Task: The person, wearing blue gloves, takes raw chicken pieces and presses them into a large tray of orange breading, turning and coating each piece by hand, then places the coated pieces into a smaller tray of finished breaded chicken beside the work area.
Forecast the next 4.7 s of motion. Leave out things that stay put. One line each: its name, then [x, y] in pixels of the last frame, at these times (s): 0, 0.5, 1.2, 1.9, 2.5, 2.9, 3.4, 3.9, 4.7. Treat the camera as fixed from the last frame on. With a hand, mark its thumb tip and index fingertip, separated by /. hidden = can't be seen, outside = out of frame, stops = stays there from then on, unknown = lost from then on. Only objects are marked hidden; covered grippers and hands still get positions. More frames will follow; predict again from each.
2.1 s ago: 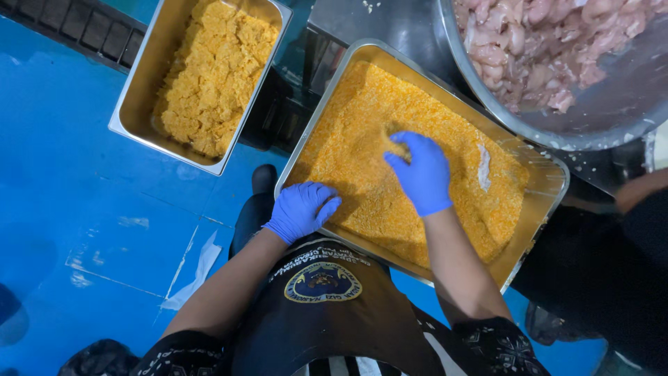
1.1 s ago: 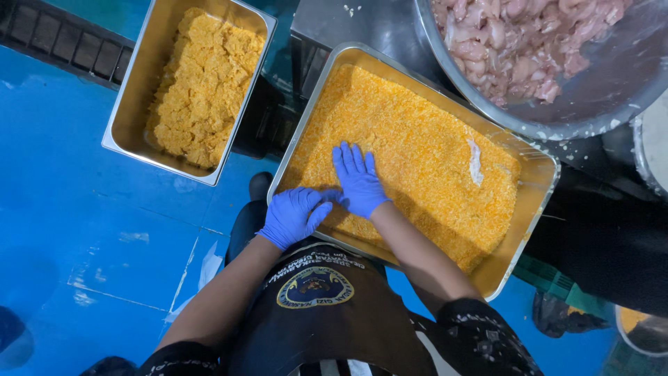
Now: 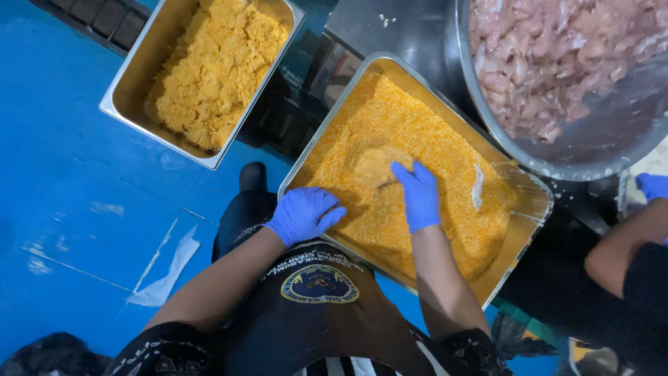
breaded chicken cutlet: [381, 167] [354, 121] [200, 40] hidden hidden hidden hidden hidden hidden
breaded chicken cutlet: hidden hidden hidden hidden hidden hidden hidden [452, 159] [437, 164]
left hand: [344, 213]/[329, 211] [333, 228]/[327, 221] [285, 199]/[298, 201] [225, 179]/[235, 181] [313, 217]/[315, 210] [345, 215]/[360, 193] [343, 203]/[353, 191] [343, 197]/[349, 186] [338, 196]/[340, 185]
right hand: [395, 167]/[395, 159] [373, 125]/[370, 112] [212, 20]/[201, 18] [198, 28]/[204, 12] [370, 188]/[405, 191] [412, 189]/[435, 190] [416, 174]/[446, 144] [429, 174]/[464, 146] [438, 164]/[449, 149]

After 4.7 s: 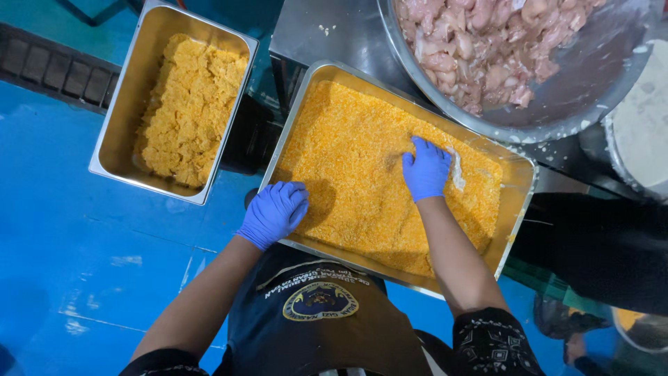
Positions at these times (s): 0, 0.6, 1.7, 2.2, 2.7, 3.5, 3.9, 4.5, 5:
breaded chicken cutlet: [402, 155] [362, 169] [359, 172] [344, 165] [355, 172] [345, 168] [341, 169] [350, 173] hidden
left hand: [306, 206]/[305, 195] [305, 206]/[305, 195] [318, 218]/[316, 200] [315, 215]/[315, 202] [316, 214]/[315, 203] [313, 215]/[311, 205] [316, 214]/[312, 196] [314, 208]/[312, 187] [312, 210]/[311, 197]
right hand: [406, 155]/[414, 138] [387, 173]/[385, 168] [325, 190]/[348, 149] [309, 183]/[328, 136] [343, 191]/[351, 153] [369, 165]/[365, 154] [355, 209]/[358, 204] [331, 194]/[347, 157] [309, 187]/[322, 145]

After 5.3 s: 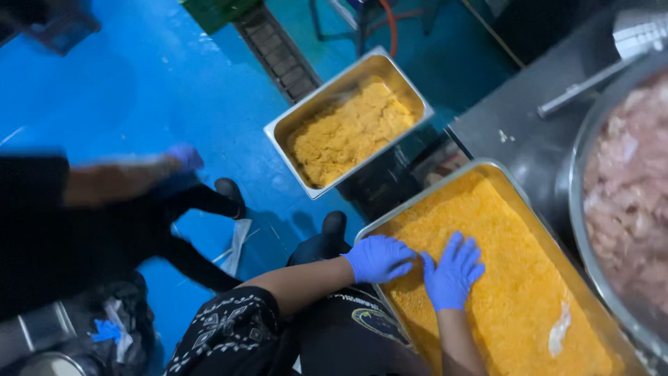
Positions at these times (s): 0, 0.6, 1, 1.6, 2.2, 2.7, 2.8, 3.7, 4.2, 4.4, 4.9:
breaded chicken cutlet: hidden hidden hidden [460, 269] [474, 283] [363, 139] [331, 130] [325, 144] [322, 150] stops
small orange breading clump: hidden hidden hidden hidden hidden hidden hidden [372, 186] [498, 359] hidden hidden
left hand: [408, 268]/[412, 258] [407, 269]/[408, 261] [404, 269]/[407, 259] [408, 267]/[410, 259] [407, 272]/[412, 270] [333, 205]/[344, 208] [312, 192]/[323, 194] [336, 209]/[345, 214] [400, 283]/[413, 277] [405, 280]/[418, 272] [415, 246]/[435, 229]
right hand: [423, 253]/[460, 234] [419, 266]/[455, 238] [436, 263]/[457, 245] [474, 273]/[472, 260] [497, 288]/[493, 274] [368, 130]/[366, 124] [333, 113]/[331, 110] [395, 181]/[379, 178] [532, 369]/[527, 356] outside/[568, 358] [424, 285]/[448, 277]

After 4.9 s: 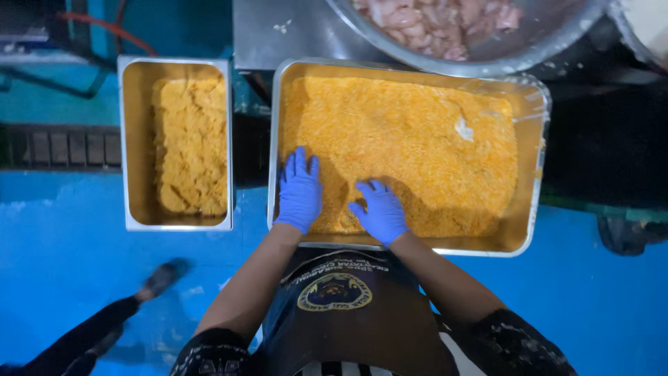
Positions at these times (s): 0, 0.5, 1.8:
left hand: [316, 185]/[314, 158] [307, 182]/[314, 158] [393, 207]/[396, 178]
right hand: [348, 205]/[356, 180] [346, 228]/[341, 220] [410, 171]/[394, 167]

